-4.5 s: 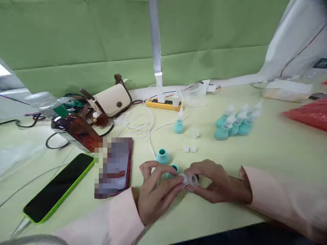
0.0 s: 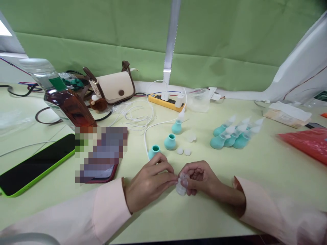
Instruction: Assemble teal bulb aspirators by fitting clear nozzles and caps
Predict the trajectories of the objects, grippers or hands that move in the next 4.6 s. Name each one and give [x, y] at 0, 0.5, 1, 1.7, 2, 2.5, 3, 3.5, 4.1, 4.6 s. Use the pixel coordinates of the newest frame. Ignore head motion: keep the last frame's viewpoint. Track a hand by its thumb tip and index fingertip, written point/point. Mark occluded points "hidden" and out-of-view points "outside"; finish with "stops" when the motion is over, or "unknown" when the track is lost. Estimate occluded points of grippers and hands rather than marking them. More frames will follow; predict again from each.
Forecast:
clear plastic connector: [182, 184] [182, 187] [183, 185] [182, 183] [182, 187] [182, 189] [182, 187] [183, 185] [181, 179] [183, 165]
left hand: [177, 181]/[179, 182] [177, 181]/[175, 184] [177, 184]/[178, 188] [177, 183]/[180, 187] [177, 185]/[179, 188] [177, 185]/[179, 194] [175, 185]/[178, 188] [174, 184]/[178, 185] [171, 178]/[175, 180] [167, 172]/[167, 177]
right hand: [180, 190]/[181, 184] [180, 189]/[181, 186] [180, 185]/[180, 184] [181, 186]/[180, 183] [182, 190]/[181, 187] [181, 194]/[180, 190] [182, 189]/[179, 186] [181, 186]/[180, 185] [182, 177]/[179, 178] [183, 170]/[181, 162]

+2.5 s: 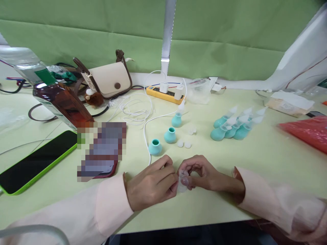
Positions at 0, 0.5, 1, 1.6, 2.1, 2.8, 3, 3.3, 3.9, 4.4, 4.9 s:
clear plastic connector: [183, 181] [183, 179] [184, 177] [182, 172] [184, 157] [172, 155] stops
clear plastic connector: [192, 130] [192, 130] [192, 130] [192, 130] [192, 130] [192, 130] [192, 130] [192, 130] [192, 131] [191, 137] [188, 159]
left hand: [178, 178]/[180, 186] [176, 178]/[179, 180] [175, 176]/[179, 177] [172, 171]/[175, 173] [168, 165]/[168, 170] [168, 163]/[167, 168] [168, 165]/[166, 169] [168, 165]/[167, 169] [168, 166]/[168, 168] [169, 166]/[169, 167] [179, 176]/[179, 165]
right hand: [182, 186]/[181, 182] [183, 180]/[180, 178] [182, 178]/[181, 177] [183, 169]/[180, 170] [184, 163]/[181, 155] [180, 161]/[177, 149] [187, 157]/[184, 146] [199, 136]/[199, 125] [196, 134]/[187, 131] [193, 139]/[198, 140] [194, 160]/[205, 165]

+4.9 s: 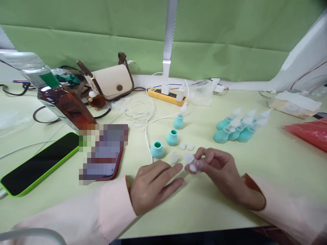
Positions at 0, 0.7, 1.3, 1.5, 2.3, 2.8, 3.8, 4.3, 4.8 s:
clear plastic connector: [191, 163] [190, 179] [190, 182] [190, 181] [190, 183] [191, 187] [191, 184] [185, 159] [182, 159]
left hand: [182, 180]/[182, 168] [183, 183]/[188, 178] [182, 184]/[182, 188] [184, 185]/[187, 186] [180, 182]/[185, 183] [182, 186]/[184, 188] [175, 176]/[177, 181] [168, 169]/[167, 173] [169, 169]/[168, 170]
right hand: [197, 163]/[208, 169] [184, 192]/[186, 171] [183, 187]/[190, 174] [185, 184]/[189, 173] [187, 184]/[184, 177] [189, 186]/[184, 178] [186, 187]/[194, 183] [183, 162]/[180, 154] [193, 152]/[191, 147]

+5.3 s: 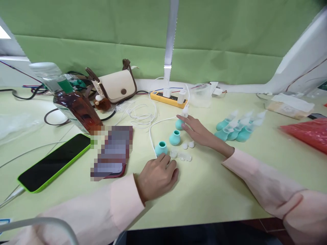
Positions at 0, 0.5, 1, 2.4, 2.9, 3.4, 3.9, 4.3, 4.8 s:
teal bulb: [180, 124] [202, 134] [199, 186] [209, 157] [202, 168] [199, 177] stops
clear plastic connector: [184, 114] [217, 123] [184, 179] [194, 156] [183, 167] [183, 180] [186, 187] [187, 188] [181, 179]
translucent white nozzle tip: [187, 108] [227, 116] [172, 174] [174, 173] [175, 170] [175, 166] stops
left hand: [177, 170]/[174, 168] [178, 171]/[177, 172] [182, 173]/[181, 177] [184, 178]/[176, 173] [185, 178]/[175, 168] [187, 183]/[176, 182] [188, 189]/[179, 192] [188, 188]/[178, 195] [194, 190]/[176, 184]
right hand: [182, 126]/[177, 116] [203, 135]/[196, 126] [192, 187]/[186, 173] [196, 163]/[195, 157] [189, 176]/[187, 165] [190, 192]/[185, 175] [197, 203]/[186, 184] [198, 200]/[186, 187] [190, 186]/[186, 171]

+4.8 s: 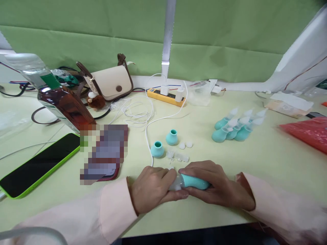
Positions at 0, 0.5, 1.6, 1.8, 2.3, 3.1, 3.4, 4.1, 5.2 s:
teal bulb: [195, 182] [198, 184] [217, 141] [204, 130] [190, 133] stops
clear plastic connector: [176, 183] [179, 191] [181, 194] [181, 179] [174, 167] [176, 171] [176, 172] [176, 177] [176, 179]
left hand: [190, 195]/[172, 186] [191, 201]/[173, 196] [189, 203]/[181, 198] [181, 185]/[184, 169] [174, 172]/[176, 164] [177, 176]/[178, 167] [177, 177]/[179, 168] [178, 180]/[181, 173] [181, 181]/[181, 179]
right hand: [187, 189]/[182, 174] [188, 205]/[185, 188] [217, 142]/[206, 141] [202, 127]/[201, 123] [194, 132]/[194, 122] [187, 176]/[183, 176] [188, 178]/[184, 178] [187, 178]/[186, 182] [189, 183]/[183, 182]

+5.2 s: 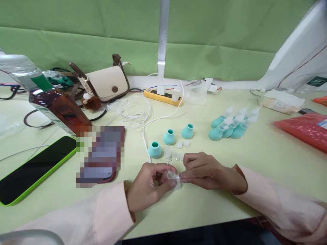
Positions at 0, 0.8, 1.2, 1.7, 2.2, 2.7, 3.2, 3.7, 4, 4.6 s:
teal bulb: [169, 137] [169, 137] [169, 137] [169, 137] [169, 137] [161, 130] [160, 128] [158, 132] stops
teal bulb: [155, 150] [155, 150] [155, 150] [155, 150] [152, 138] [149, 136] stops
teal bulb: [188, 132] [188, 132] [188, 132] [188, 132] [188, 132] [188, 131] [189, 125] [190, 128] stops
clear plastic connector: [178, 157] [178, 157] [178, 157] [178, 157] [181, 158] [174, 142] [172, 135] [176, 134] stops
clear plastic connector: [174, 179] [176, 177] [172, 176] [170, 148] [174, 147] [168, 140] [167, 135] stops
left hand: [179, 181]/[179, 179] [177, 180]/[178, 175] [171, 180]/[174, 174] [164, 167]/[169, 165] [163, 156]/[169, 153] [163, 150]/[165, 145] [165, 144]/[165, 140] [177, 159]/[175, 157] [175, 156]/[174, 152] [176, 158]/[177, 151]
right hand: [187, 182]/[181, 182] [186, 172]/[183, 174] [190, 157]/[189, 160] [185, 151]/[186, 155] [181, 164]/[178, 158] [180, 148]/[177, 148] [180, 139]/[176, 141] [187, 156]/[181, 154] [187, 152]/[179, 149] [230, 118]/[239, 106]

